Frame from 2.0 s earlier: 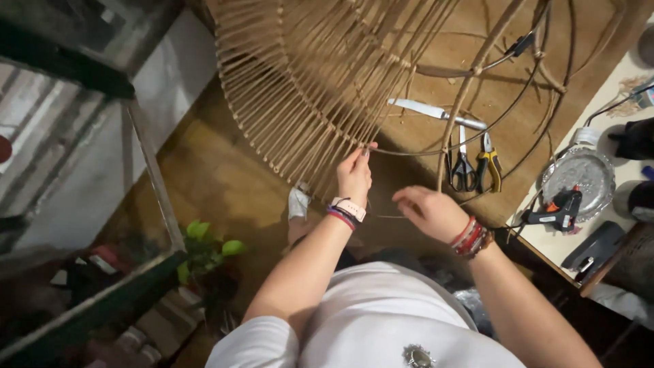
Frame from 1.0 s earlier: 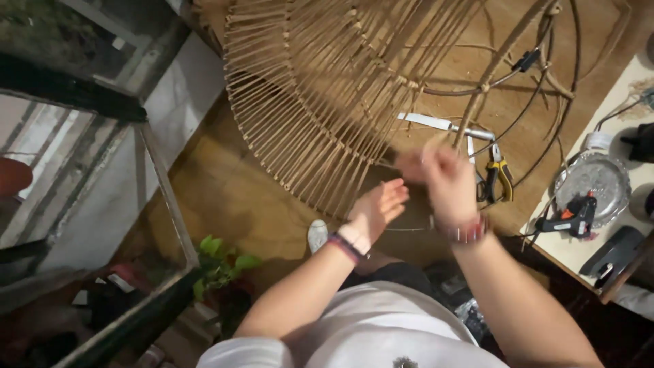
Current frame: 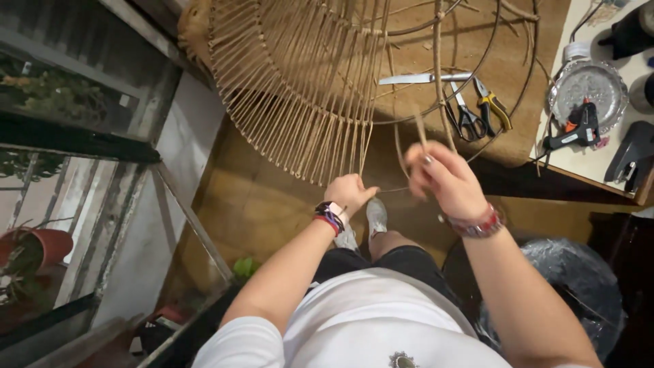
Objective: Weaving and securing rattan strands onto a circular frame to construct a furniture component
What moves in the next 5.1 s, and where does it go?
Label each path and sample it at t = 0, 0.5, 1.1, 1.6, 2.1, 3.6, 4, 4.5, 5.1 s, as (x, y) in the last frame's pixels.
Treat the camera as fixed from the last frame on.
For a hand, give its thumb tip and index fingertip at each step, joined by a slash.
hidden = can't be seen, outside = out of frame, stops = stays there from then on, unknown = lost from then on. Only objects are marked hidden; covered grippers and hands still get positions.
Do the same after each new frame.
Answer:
long tan weaving strand: (404, 172) (407, 177) (410, 185) (391, 212) (383, 203) (367, 196) (362, 195) (361, 194) (363, 179)
left hand: (378, 191)/(361, 193) (379, 203)/(367, 207) (378, 195)/(385, 203) (379, 193)/(391, 203) (377, 188)/(377, 208) (364, 204)/(372, 198) (361, 194)/(370, 195) (360, 196)/(366, 205) (362, 158)/(368, 157)
right hand: (428, 160)/(409, 155) (428, 151)/(410, 149) (396, 211)/(396, 230) (407, 228)/(409, 237) (403, 238)/(397, 238) (383, 205)/(378, 190) (395, 215)/(391, 202) (384, 198)/(379, 194) (359, 181)/(358, 180)

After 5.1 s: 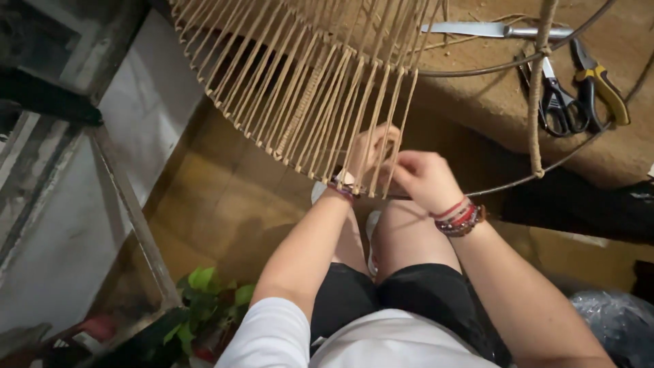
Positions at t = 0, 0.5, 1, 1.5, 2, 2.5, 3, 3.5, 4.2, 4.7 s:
long tan weaving strand: (390, 169) (444, 260) (393, 284) (387, 250) (397, 274) (413, 276) (388, 247) (395, 266) (395, 243) (394, 250)
left hand: (390, 138)/(399, 138) (369, 232)/(369, 208) (393, 233)/(394, 258) (395, 246)/(398, 266) (399, 261)/(387, 264) (399, 260)/(380, 256) (394, 255)/(394, 260) (391, 256)/(398, 273) (392, 252)/(396, 254) (401, 255)/(411, 259)
right hand: (389, 167)/(386, 168) (416, 288)/(403, 290) (425, 291)/(428, 295) (422, 279)/(416, 269) (444, 285)/(435, 268) (460, 278)/(440, 258) (437, 294)/(426, 290) (427, 290)/(432, 289) (430, 287)/(418, 277) (428, 291)/(426, 280)

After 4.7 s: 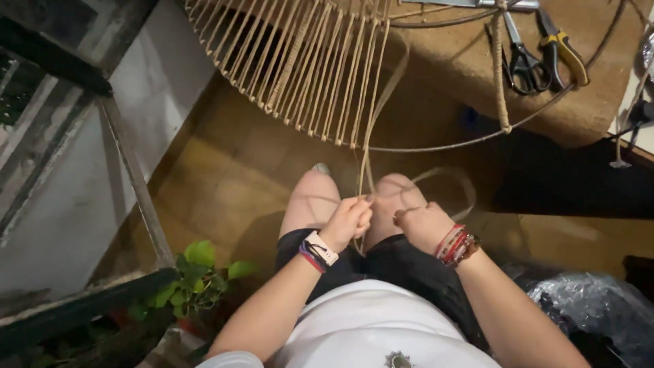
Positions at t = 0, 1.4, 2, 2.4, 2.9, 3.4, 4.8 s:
long tan weaving strand: (366, 194) outside (428, 27) (382, 114) (380, 121) (407, 81) (379, 106)
left hand: (372, 200)/(381, 203) (401, 17)/outside (397, 62)/(393, 75) (375, 79)/(394, 89) (380, 90)/(396, 104) (394, 88)/(399, 99) (383, 113)/(371, 103)
right hand: (393, 227)/(394, 222) outside outside (405, 147)/(407, 155) (405, 177)/(404, 181) (431, 145)/(413, 146) (457, 54)/(430, 43)

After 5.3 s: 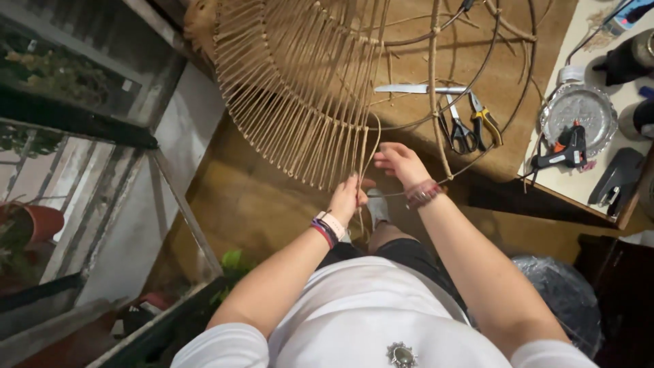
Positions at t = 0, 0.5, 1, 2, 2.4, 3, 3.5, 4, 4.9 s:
long tan weaving strand: (366, 169) (375, 186) (375, 194) (389, 37) (405, 21) (400, 130) (390, 164) (410, 165) (402, 178)
left hand: (359, 179)/(371, 184) (373, 184)/(386, 187) (357, 195)/(362, 166) (386, 57)/(390, 40) (385, 28)/(388, 25) (381, 177)/(382, 180) (382, 170)/(384, 172) (381, 185)/(376, 179) (382, 188)/(369, 172)
right hand: (383, 151)/(384, 146) (395, 217)/(397, 218) (391, 200)/(388, 200) (395, 16)/(388, 24) (395, 36)/(389, 28) (423, 32)/(406, 57) (402, 207)/(402, 205) (410, 183)/(392, 174) (425, 156)/(401, 147)

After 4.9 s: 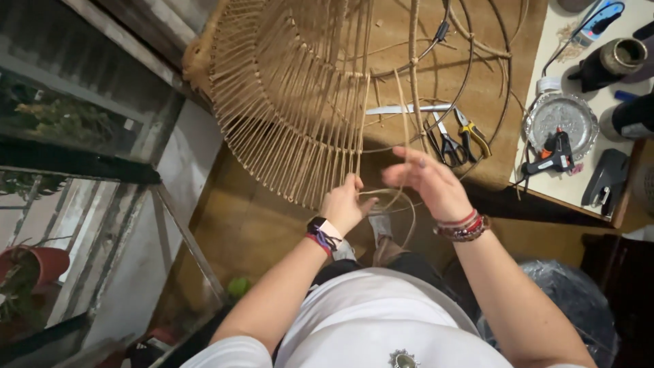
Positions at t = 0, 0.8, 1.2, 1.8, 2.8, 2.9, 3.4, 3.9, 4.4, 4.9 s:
long tan weaving strand: (393, 192) (384, 199) (387, 205) (371, 171) (373, 140) (385, 168) (377, 234) (379, 238) (375, 223) (371, 237)
left hand: (376, 204)/(362, 189) (376, 195)/(370, 191) (364, 167)/(376, 176) (364, 160)/(376, 171) (375, 173)/(386, 170) (366, 165)/(380, 162) (371, 210)/(384, 219) (373, 222)/(377, 229) stops
right hand: (411, 170)/(388, 164) (404, 192)/(391, 171) (417, 236)/(422, 237) (380, 181)/(385, 186) (394, 127)/(390, 131) (390, 176)/(385, 176) (404, 259)/(404, 262) (392, 246)/(390, 250) (397, 255)/(401, 262) (399, 256)/(402, 257)

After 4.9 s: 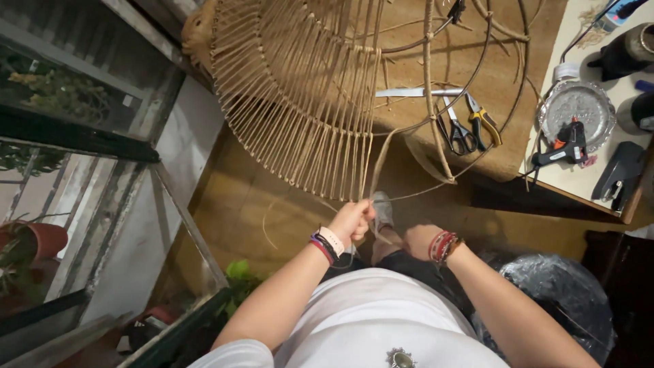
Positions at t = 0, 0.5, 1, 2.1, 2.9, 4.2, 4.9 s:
long tan weaving strand: (374, 220) (379, 208) (380, 219) (358, 201) (357, 203) (381, 251) (374, 232)
left hand: (374, 206)/(379, 217) (376, 200)/(375, 217) (376, 203)/(381, 215) (361, 206)/(370, 215) (366, 179)/(369, 170) (378, 236)/(372, 243) (375, 236)/(381, 243)
right hand: (402, 240)/(404, 242) (402, 229)/(395, 230) (401, 223)/(396, 222) (391, 207)/(385, 208) (365, 191)/(362, 194) (393, 244)/(385, 237) (397, 253)/(394, 250)

